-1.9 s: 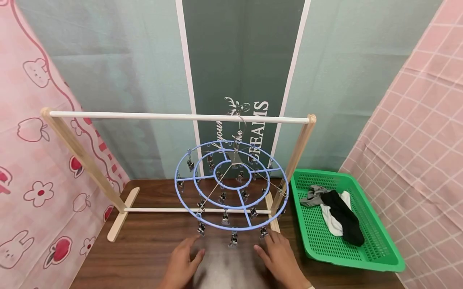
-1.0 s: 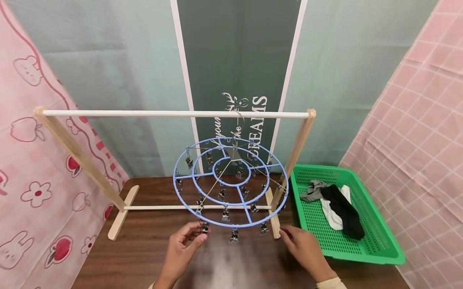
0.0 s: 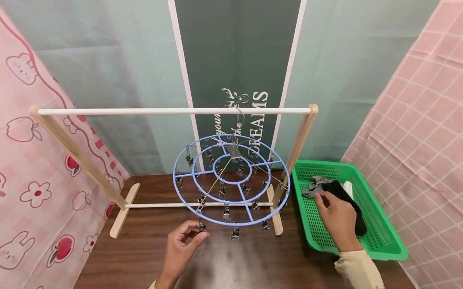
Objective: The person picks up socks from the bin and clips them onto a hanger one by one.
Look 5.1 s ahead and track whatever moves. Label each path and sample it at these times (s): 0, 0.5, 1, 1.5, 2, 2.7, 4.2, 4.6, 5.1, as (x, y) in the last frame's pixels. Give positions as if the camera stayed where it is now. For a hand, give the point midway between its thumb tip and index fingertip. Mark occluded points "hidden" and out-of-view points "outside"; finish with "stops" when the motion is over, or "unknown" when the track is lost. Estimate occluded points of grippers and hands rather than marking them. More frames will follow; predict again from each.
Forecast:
black sock: (349, 204) (349, 204) (349, 204) (349, 204) (349, 204) (331, 189) (333, 192) (334, 194) (336, 195)
right hand: (323, 197) (337, 183) (346, 172) (351, 169) (352, 177) (349, 187) (351, 187) (349, 184) (350, 177)

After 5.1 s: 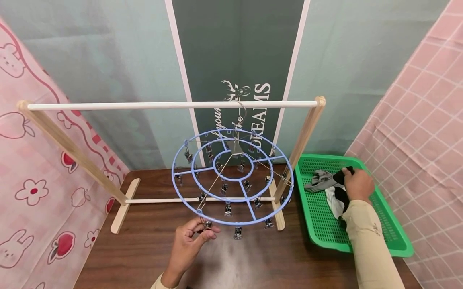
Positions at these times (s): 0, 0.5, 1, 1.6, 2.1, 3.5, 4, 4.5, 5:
black sock: (341, 193) (339, 198) (340, 193) (341, 190) (340, 190) (327, 217) (312, 232) (300, 242) (287, 257)
right hand: (355, 173) (360, 168) (363, 164) (358, 155) (361, 161) (339, 195) (317, 214) (301, 228) (288, 245)

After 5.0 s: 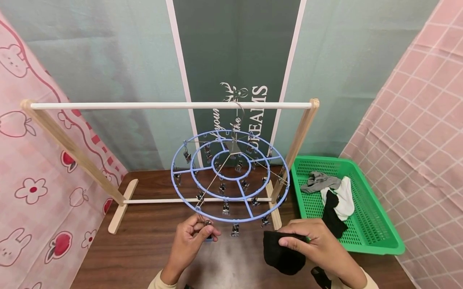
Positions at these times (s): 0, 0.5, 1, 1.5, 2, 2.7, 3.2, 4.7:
black sock: (283, 253) (276, 258) (268, 261) (254, 263) (248, 264) (238, 259) (233, 255) (226, 249)
right hand: (284, 241) (276, 249) (265, 251) (251, 254) (245, 256) (237, 256) (237, 255) (227, 247)

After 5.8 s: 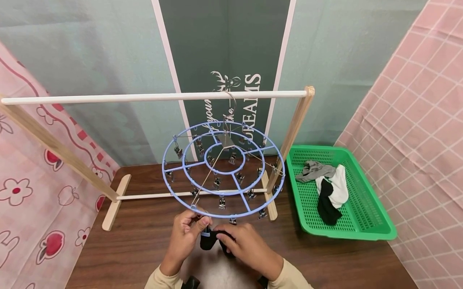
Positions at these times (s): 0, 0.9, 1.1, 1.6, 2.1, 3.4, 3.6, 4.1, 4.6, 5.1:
black sock: (215, 240) (208, 240) (208, 240) (208, 241) (207, 242) (207, 244) (208, 245) (199, 230) stops
left hand: (213, 221) (213, 222) (213, 222) (214, 223) (211, 222) (206, 223) (204, 225) (202, 229) (204, 222) (206, 223)
right hand: (218, 238) (214, 237) (214, 238) (213, 238) (213, 238) (227, 253) (234, 254) (259, 244) (280, 225) (296, 203)

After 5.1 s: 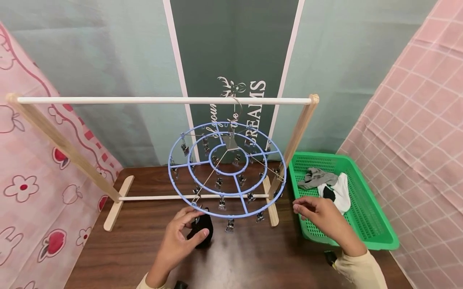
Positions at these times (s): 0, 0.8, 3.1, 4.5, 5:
black sock: (328, 195) (328, 195) hidden (316, 184) (313, 184)
left hand: (209, 224) (211, 225) (203, 218) stops
right hand: (299, 208) (316, 190) unknown

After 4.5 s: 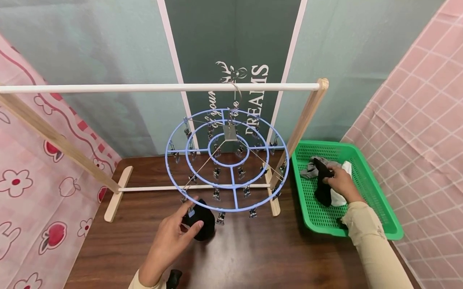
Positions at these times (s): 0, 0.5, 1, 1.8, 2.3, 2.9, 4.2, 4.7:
black sock: (323, 182) (319, 182) (319, 181) (318, 175) (317, 175) (321, 163) (324, 180) (325, 178)
left hand: (203, 212) (203, 212) (203, 212) (203, 212) (202, 212) (202, 211) (205, 209) (216, 215)
right hand: (333, 174) (334, 171) (335, 172) (331, 170) (331, 170) (333, 165) (335, 168) (345, 177)

